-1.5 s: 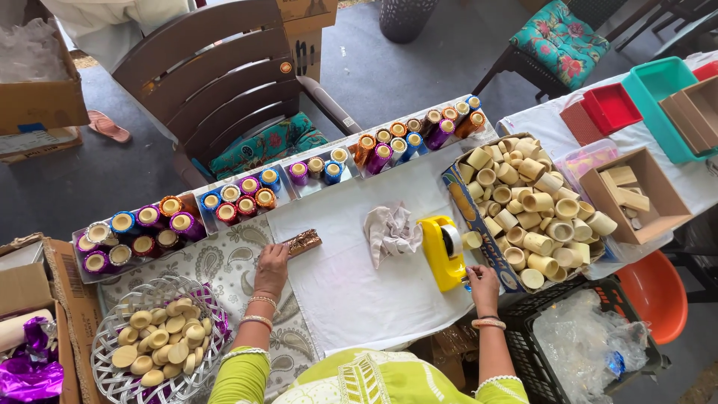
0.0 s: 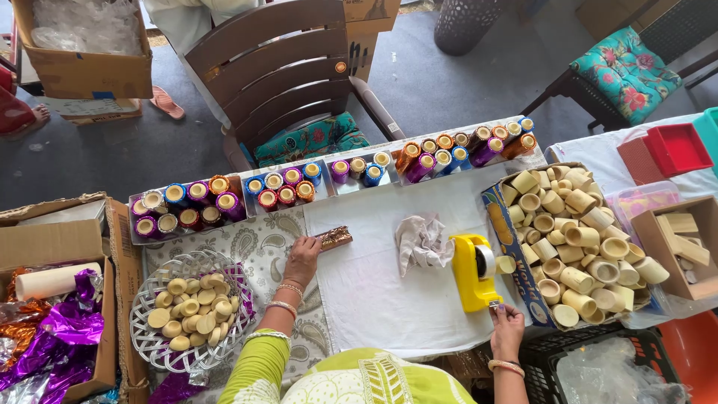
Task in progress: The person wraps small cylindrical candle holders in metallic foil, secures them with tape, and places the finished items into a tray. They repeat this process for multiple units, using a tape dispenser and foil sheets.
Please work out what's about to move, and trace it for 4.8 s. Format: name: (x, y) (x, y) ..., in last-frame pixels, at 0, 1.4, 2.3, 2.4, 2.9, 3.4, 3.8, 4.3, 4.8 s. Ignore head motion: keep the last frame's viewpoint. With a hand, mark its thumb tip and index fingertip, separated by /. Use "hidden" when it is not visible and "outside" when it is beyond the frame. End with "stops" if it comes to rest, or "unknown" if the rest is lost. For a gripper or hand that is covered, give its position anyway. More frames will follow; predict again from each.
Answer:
copper foil-wrapped candle holder: (332, 239) (331, 238) (329, 237) (320, 242) (317, 240) (322, 241) (319, 242) (329, 241) (339, 245)
left hand: (317, 249)/(319, 239) (317, 248)/(318, 241) (313, 249)/(317, 241) (314, 249)/(317, 243) (314, 249)/(318, 244) (317, 250)/(319, 237) (316, 252)/(314, 232) (325, 258)/(319, 236) (333, 262)/(331, 240)
right hand: (501, 304)/(506, 304) (495, 304)/(499, 306) (334, 238)/(341, 234) (326, 235)/(331, 228) (320, 236)/(322, 229) (323, 239)/(329, 227) (325, 242)/(327, 228) (336, 243)/(351, 226) (347, 240)/(352, 226)

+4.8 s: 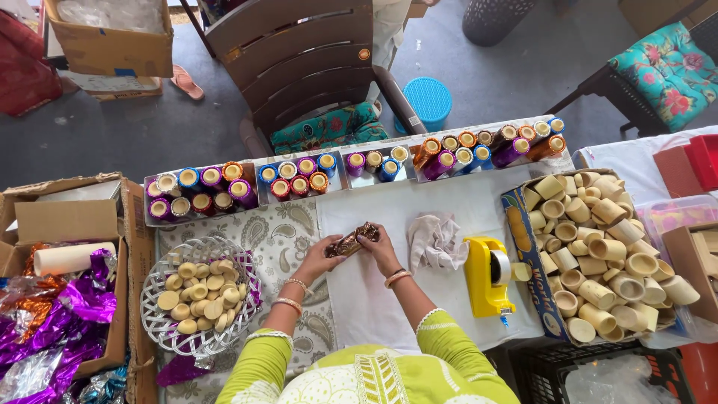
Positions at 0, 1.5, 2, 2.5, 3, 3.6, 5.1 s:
copper foil-wrapped candle holder: (351, 241) (345, 247) (343, 248) stops
left hand: (343, 259)/(343, 235) (343, 236)/(340, 227) (338, 241)/(338, 234) (334, 246)/(335, 236) (332, 249)/(337, 242) (334, 258)/(339, 248) (336, 249)/(338, 242)
right hand: (359, 237)/(365, 223) (348, 250)/(347, 231) (346, 248)/(346, 233) (346, 248)/(346, 239) (350, 247)/(345, 239) (349, 253)/(348, 240) (346, 249)/(347, 238)

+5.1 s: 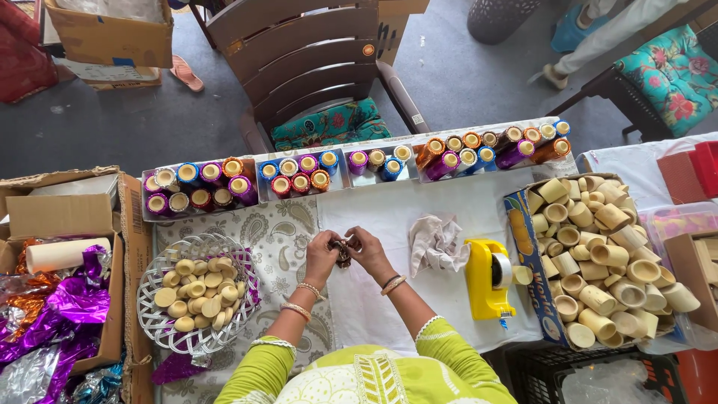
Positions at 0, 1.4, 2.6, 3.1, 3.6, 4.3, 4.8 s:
left hand: (336, 246)/(339, 240) (342, 258)/(341, 252) (338, 252)/(338, 240) (340, 253)/(341, 246) (334, 269)/(339, 253) (335, 259)/(336, 248) (335, 250)/(335, 239)

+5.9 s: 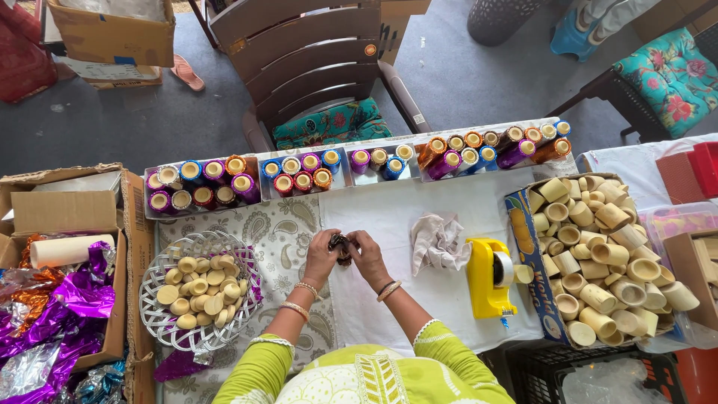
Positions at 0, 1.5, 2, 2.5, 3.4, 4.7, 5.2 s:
left hand: (340, 245)/(339, 234) (337, 242)/(340, 235) (335, 250)/(334, 240) (334, 249)/(338, 245) (339, 252)/(334, 243) (335, 259)/(341, 246) (326, 267)/(334, 250)

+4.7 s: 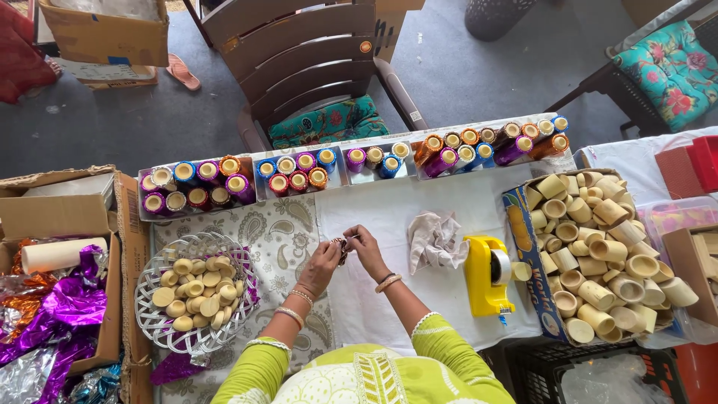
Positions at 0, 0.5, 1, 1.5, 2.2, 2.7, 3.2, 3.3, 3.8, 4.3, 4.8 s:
left hand: (333, 258)/(339, 245) (324, 267)/(332, 249) (330, 268)/(334, 243) (328, 269)/(333, 243) (324, 249)/(326, 240) (328, 250)/(336, 243) stops
right hand: (347, 238)/(346, 235) (339, 241)/(342, 236) (341, 240)/(344, 234) (341, 249)/(342, 238) (340, 250)/(338, 241) (342, 245)/(341, 240) (342, 246)/(344, 242) (343, 246)/(344, 242) (344, 245)/(344, 241) (420, 254)/(420, 248) (515, 287)/(516, 284)

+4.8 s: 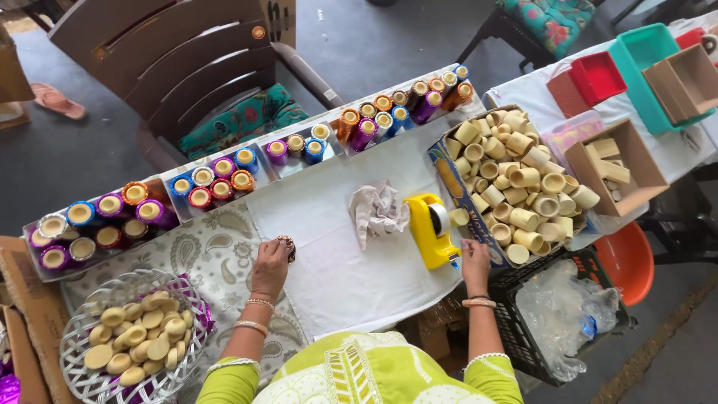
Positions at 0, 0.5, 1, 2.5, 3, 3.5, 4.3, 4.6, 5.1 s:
right hand: (465, 242)/(466, 239) (456, 244)/(459, 244) (468, 251)/(464, 252) (457, 265)/(459, 267) (444, 278)/(451, 277) (303, 249)/(306, 246) (285, 241)/(290, 240) stops

